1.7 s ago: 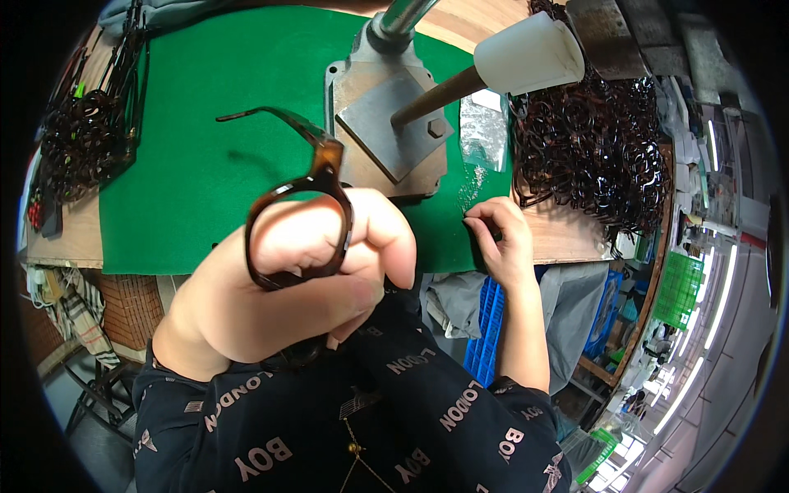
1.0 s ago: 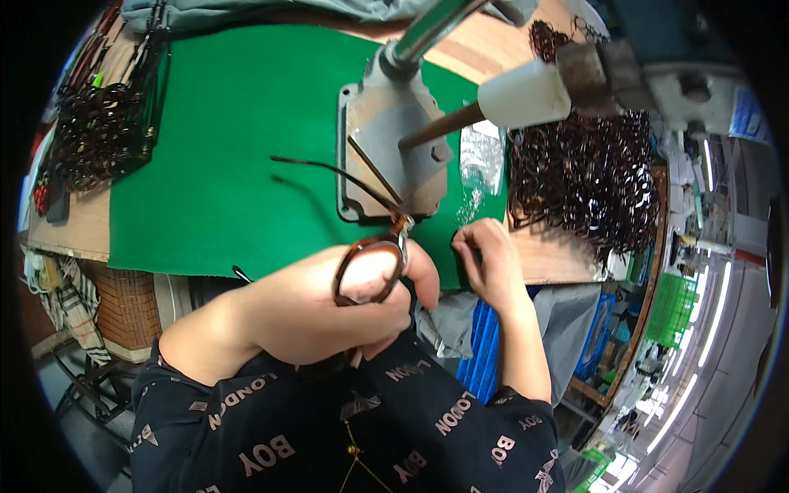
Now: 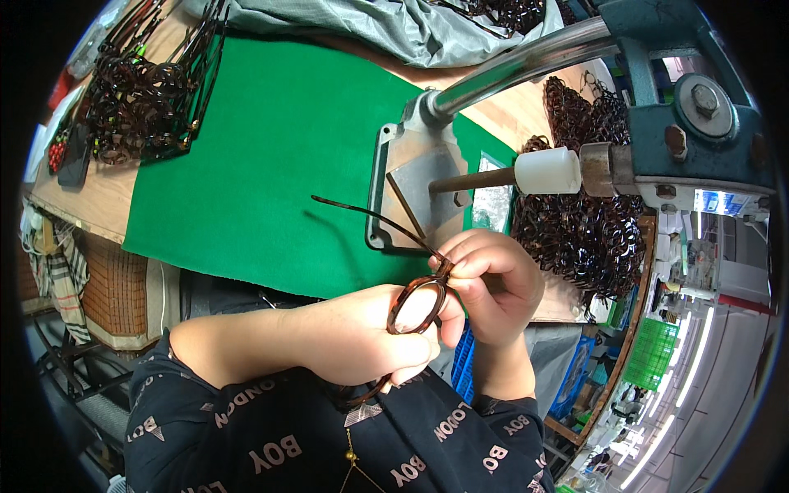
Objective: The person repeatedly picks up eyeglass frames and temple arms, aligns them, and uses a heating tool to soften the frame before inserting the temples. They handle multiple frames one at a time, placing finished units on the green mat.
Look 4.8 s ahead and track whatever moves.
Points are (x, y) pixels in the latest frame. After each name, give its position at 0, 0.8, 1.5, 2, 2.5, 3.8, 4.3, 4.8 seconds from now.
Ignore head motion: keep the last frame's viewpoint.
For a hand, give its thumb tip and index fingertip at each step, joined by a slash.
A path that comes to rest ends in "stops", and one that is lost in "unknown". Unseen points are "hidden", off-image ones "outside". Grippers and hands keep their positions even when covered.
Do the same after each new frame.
tortoiseshell eyeglass frame: (399, 320) (433, 322) (426, 318) (425, 319) (427, 318) (552, 233) (555, 242) (532, 210)
left hand: (429, 352)/(447, 347) (459, 346)/(470, 343) (463, 341)/(470, 338) (454, 340)/(473, 335) (459, 337)/(473, 334) (573, 228)/(568, 272) (595, 230)/(591, 281) (546, 223)/(532, 266)
right hand: (445, 279)/(455, 271) (466, 267)/(481, 245) (467, 267)/(476, 252) (470, 267)/(476, 260) (469, 265)/(474, 261) (644, 294)/(645, 287) unknown

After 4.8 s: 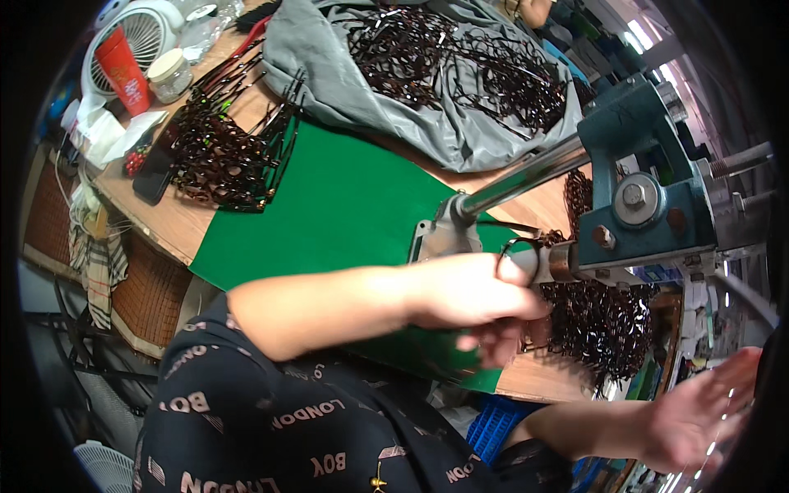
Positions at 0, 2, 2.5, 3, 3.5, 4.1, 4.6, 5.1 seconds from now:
tortoiseshell eyeglass frame: (508, 296) (340, 279) stops
tortoiseshell eyeglass frame: hidden (327, 173) (335, 190) (383, 210) (412, 241) (427, 254) (470, 276) (472, 270)
left hand: (535, 308)/(523, 342) (303, 108)/(313, 154) (308, 214)/(340, 192) (381, 305)/(384, 189) (421, 312)/(397, 182) (421, 306)/(417, 212) (453, 367)/(478, 263) (451, 355)/(480, 265)

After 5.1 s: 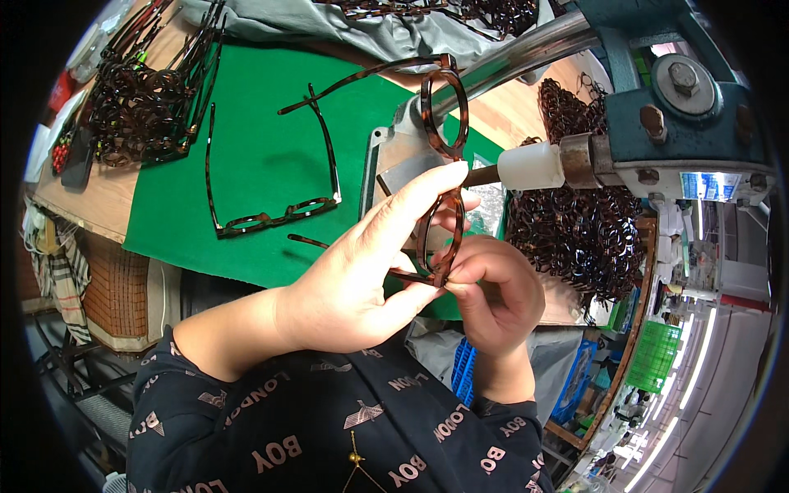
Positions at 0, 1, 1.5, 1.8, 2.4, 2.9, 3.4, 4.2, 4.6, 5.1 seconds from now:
tortoiseshell eyeglass frame: (441, 175) (509, 100) (505, 110) (398, 171) (368, 314) (374, 321) (392, 334) (395, 342) (399, 347) (402, 340)
left hand: (428, 287)/(452, 166) (532, 216)/(514, 82) (540, 180)/(537, 77) (466, 278)/(422, 116) (429, 386)/(429, 346) (430, 364)/(436, 338) (434, 363)/(442, 347) (443, 369)/(442, 358) (442, 375)/(441, 363) (450, 362)/(448, 358)

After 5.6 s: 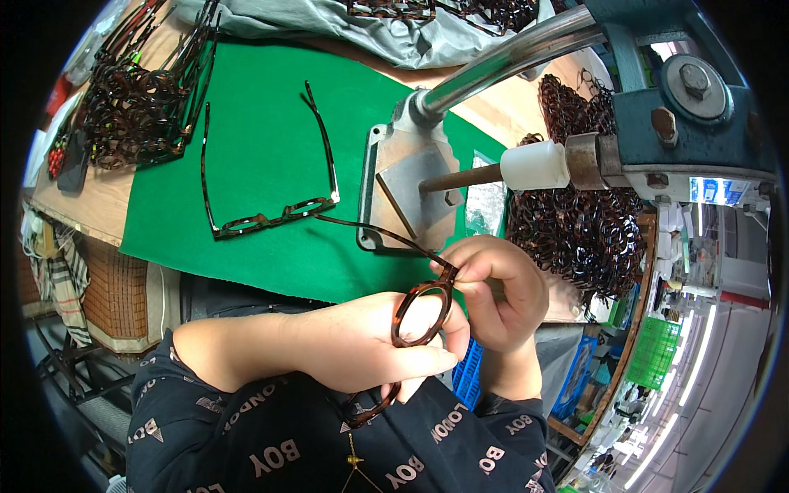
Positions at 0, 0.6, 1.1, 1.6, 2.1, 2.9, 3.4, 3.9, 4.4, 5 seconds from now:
tortoiseshell eyeglass frame: (402, 339) (418, 335) (512, 240) (540, 244) (523, 237) (304, 174) stops
tortoiseshell eyeglass frame: hidden hidden hidden hidden hidden hidden (328, 201) (336, 152) (312, 149) (402, 181)
metal hand press lever: hidden hidden hidden (758, 232) (743, 231) (753, 205) hidden hidden hidden hidden
left hand: (453, 362)/(452, 361) (479, 358)/(475, 358) (575, 228)/(552, 277) (596, 228)/(573, 280) (564, 267)/(516, 303) outside (316, 40)/(388, 72) (384, 291)/(242, 99) (353, 265)/(260, 90) (407, 296)/(404, 130)
right hand: (450, 279)/(458, 273) (477, 266)/(485, 256) (626, 287)/(624, 275) unknown

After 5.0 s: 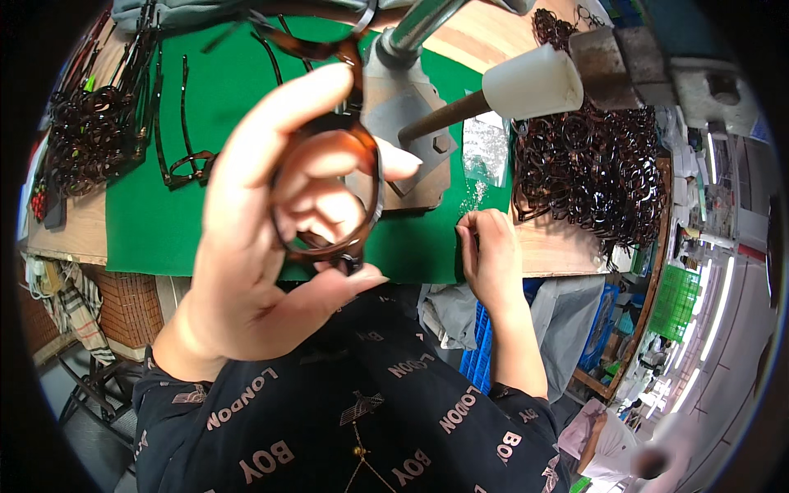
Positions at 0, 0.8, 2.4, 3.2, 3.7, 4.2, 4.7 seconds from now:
tortoiseshell eyeglass frame: (343, 129) (422, 121) (492, 8) (245, 305) (391, 314) stops
left hand: (381, 275)/(329, 63) (400, 261)/(419, 116) (535, 130)/outside (376, 432)/(386, 401) (438, 344)/(426, 338) (439, 336)/(428, 335) (441, 346)/(427, 344)
right hand: (462, 230)/(468, 226) (425, 247)/(432, 238) unknown

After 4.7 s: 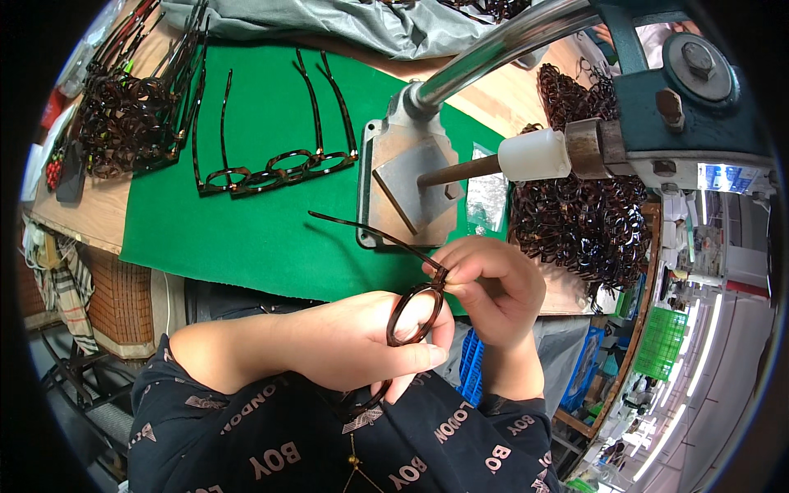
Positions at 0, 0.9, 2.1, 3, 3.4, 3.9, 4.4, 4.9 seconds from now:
tortoiseshell eyeglass frame: (399, 336) (490, 242) (522, 230) (291, 187) stops
tortoiseshell eyeglass frame: hidden hidden hidden hidden outside outside outside (317, 365)
left hand: (446, 358)/(432, 358) (548, 235)/(531, 266) (574, 221)/(546, 275) outside outside outside outside (279, 372)/(293, 311)
right hand: (442, 285)/(450, 277) (561, 265)/(571, 259) unknown

